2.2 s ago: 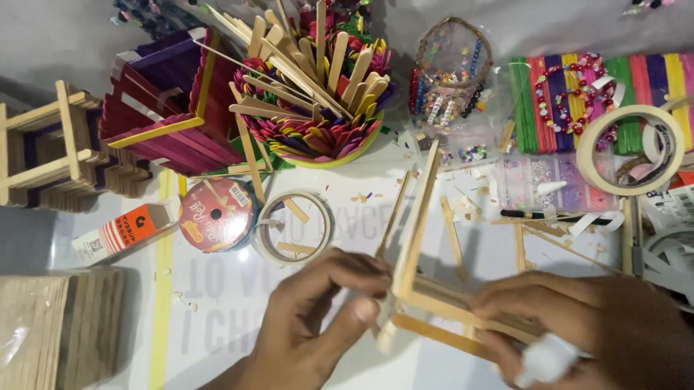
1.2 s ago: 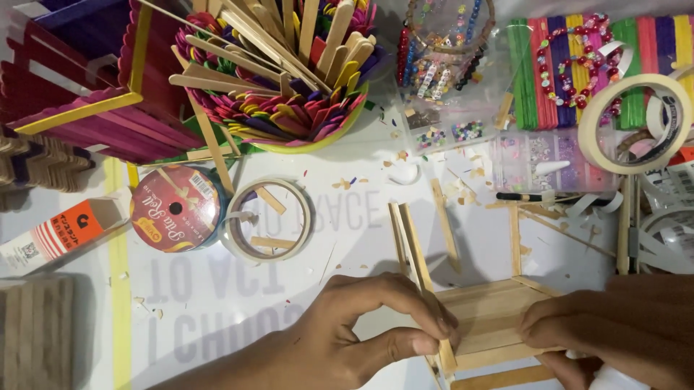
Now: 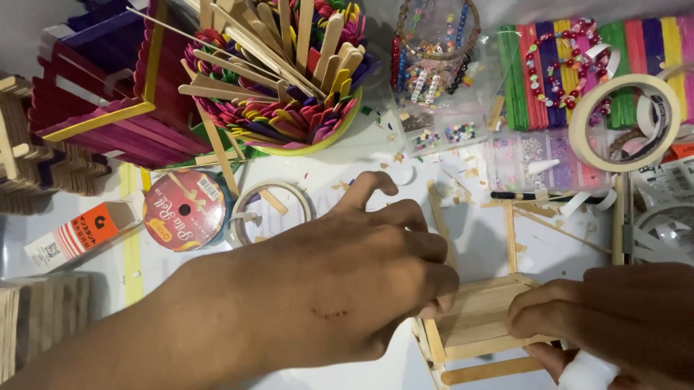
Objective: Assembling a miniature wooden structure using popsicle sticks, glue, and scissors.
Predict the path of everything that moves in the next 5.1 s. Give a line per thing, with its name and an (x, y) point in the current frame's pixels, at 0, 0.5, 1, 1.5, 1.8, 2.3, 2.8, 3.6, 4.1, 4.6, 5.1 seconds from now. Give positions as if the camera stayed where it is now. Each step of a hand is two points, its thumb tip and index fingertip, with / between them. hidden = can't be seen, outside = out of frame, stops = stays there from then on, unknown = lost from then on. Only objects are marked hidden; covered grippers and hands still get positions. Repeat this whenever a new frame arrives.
popsicle-stick miniature chair: (472, 320) (468, 320) (458, 333) (455, 340) (453, 346) (469, 346) (470, 346) (467, 344) (465, 341) (462, 338) (444, 325)
small white glue bottle: (588, 374) (583, 377) hidden hidden hidden hidden hidden hidden hidden outside (554, 386)
left hand: (374, 303)/(424, 315) (396, 287)/(414, 305) (396, 276)/(376, 289) (383, 288)/(413, 297) (388, 350)/(397, 336) (392, 383)/(395, 367) outside/(383, 386) (387, 371)/(391, 364) (381, 354)/(373, 366) (392, 361)/(405, 347) (402, 344)/(395, 330)
right hand: (552, 363)/(517, 341) (559, 378)/(514, 339) (539, 374)/(525, 372) (518, 382)/(502, 365) outside/(493, 375) outside/(488, 376) (501, 388)/(483, 366) (509, 377)/(513, 389) (517, 367)/(500, 372) outside/(503, 372) outside/(494, 342)

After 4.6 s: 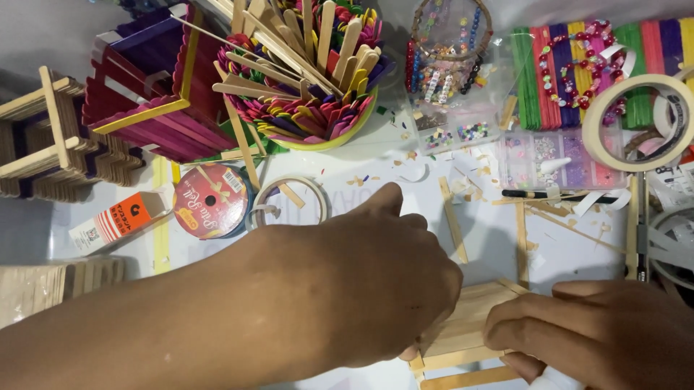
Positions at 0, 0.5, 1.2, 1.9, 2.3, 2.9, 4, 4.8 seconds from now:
popsicle-stick miniature chair: (466, 323) (451, 314) (449, 303) (451, 291) (452, 290) (463, 307) (441, 274) (453, 282)
small white glue bottle: (555, 381) (557, 374) (561, 362) (555, 350) (561, 359) (613, 355) (543, 310) (530, 328)
left hand: (398, 339)/(411, 328) (404, 311)/(399, 299) (405, 334)/(405, 315) (437, 335)/(407, 278) (410, 307)/(405, 275) (388, 322)/(412, 293) (405, 268)/(407, 257) (442, 285)/(432, 285)
right hand: outside/(508, 360) outside/(500, 333) (525, 352)/(500, 315) (530, 380)/(496, 306) (532, 383)/(499, 317) (597, 352)/(542, 320) (540, 321)/(505, 271) (529, 354)/(516, 285)

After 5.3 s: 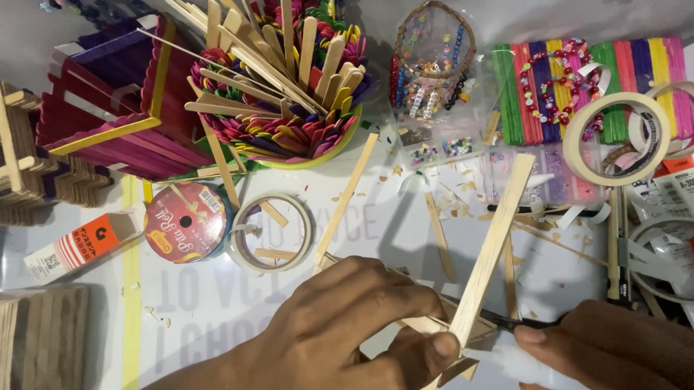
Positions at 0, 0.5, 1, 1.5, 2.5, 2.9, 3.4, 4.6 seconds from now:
popsicle-stick miniature chair: (447, 323) (445, 316) (445, 316) (443, 314) (444, 314) (445, 314) (448, 338) (427, 337)
small white glue bottle: (531, 370) (531, 373) (529, 373) (529, 377) (529, 377) (530, 377) (562, 356) (518, 347)
left hand: (449, 343)/(429, 345) (452, 335)/(415, 348) (452, 332)/(437, 311) (454, 330)/(437, 319) (454, 333)/(431, 338) (456, 332)/(436, 326) (435, 335)/(426, 337) (409, 348)/(406, 324)
right hand: outside/(524, 326) outside/(535, 341) outside/(538, 340) outside/(542, 335) outside/(540, 341) outside/(543, 342) (564, 359)/(576, 332) (509, 355)/(487, 307)

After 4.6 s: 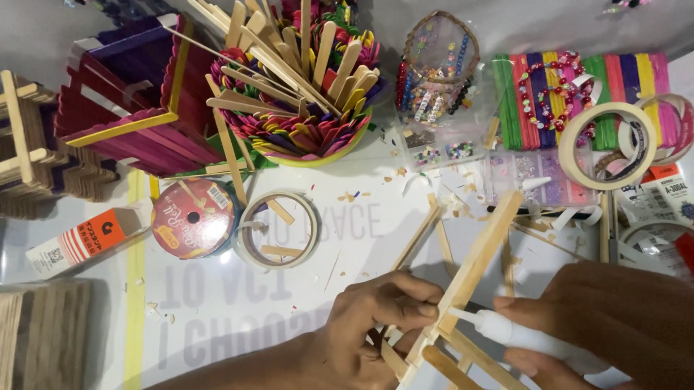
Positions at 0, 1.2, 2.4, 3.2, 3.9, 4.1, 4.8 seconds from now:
popsicle-stick miniature chair: (442, 325) (453, 330) (453, 326) (461, 322) (459, 300) (441, 299) (417, 295)
small white glue bottle: (526, 337) (539, 372) hidden (650, 315) (627, 288) (627, 274) (604, 275)
left hand: (425, 336)/(423, 313) (441, 340)/(438, 318) (441, 337)/(399, 349) (438, 342)/(399, 350) (433, 323)/(432, 296) (422, 304)/(422, 293) (394, 301)/(399, 307)
right hand: (516, 345)/(496, 299) outside/(540, 355) unknown

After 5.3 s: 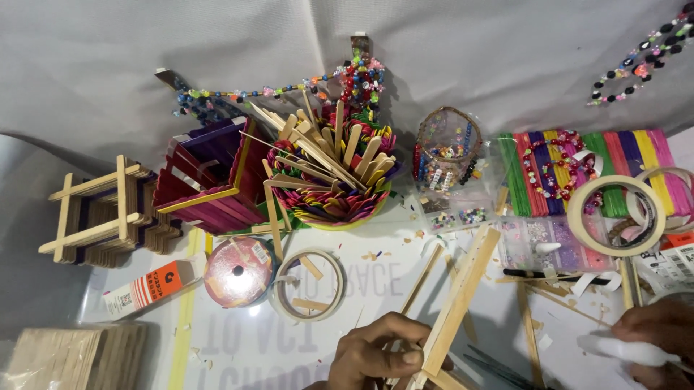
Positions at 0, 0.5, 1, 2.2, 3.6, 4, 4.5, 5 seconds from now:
popsicle-stick miniature chair: (437, 352) (439, 351) (432, 352) (433, 358) (443, 341) (448, 343) (457, 369) (463, 375)
small white glue bottle: (627, 350) (574, 335) (585, 330) hidden (588, 249) stops
left hand: (419, 360)/(417, 351) (421, 329)/(437, 344) (407, 343)/(421, 337) (408, 347)/(418, 336) (424, 370)/(421, 340) (402, 356)/(425, 335) (424, 365)/(426, 365) (429, 369)/(430, 371)
right hand: (627, 350)/(614, 333) (585, 352)/(579, 319) (584, 340)/(575, 308) (549, 244)/(538, 245) (617, 261)/(604, 236) (611, 262)/(603, 254) (612, 270)/(595, 250) outside/(486, 360)

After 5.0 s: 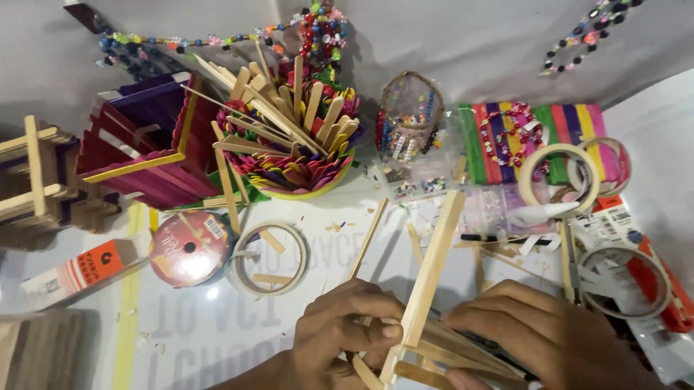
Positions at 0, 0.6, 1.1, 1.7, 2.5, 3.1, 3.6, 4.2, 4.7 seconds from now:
popsicle-stick miniature chair: (423, 334) (414, 320) (456, 321) (434, 339) (411, 331) (406, 325) (412, 336) (405, 331) (404, 329)
left hand: (391, 330)/(392, 331) (392, 320)/(389, 307) (401, 332)/(425, 296) (406, 349)/(416, 334) (380, 344)/(406, 331) (381, 347)/(395, 333) (385, 347)/(394, 329) (385, 345)/(392, 328) (385, 343)/(387, 331)
right hand: (451, 374)/(443, 319) (455, 346)/(451, 330) (508, 344)/(490, 322) (474, 361)/(459, 336) (461, 385)/(440, 328) (428, 381)/(401, 349) (465, 382)/(425, 328) (423, 363)/(418, 351) (430, 379)/(424, 363)

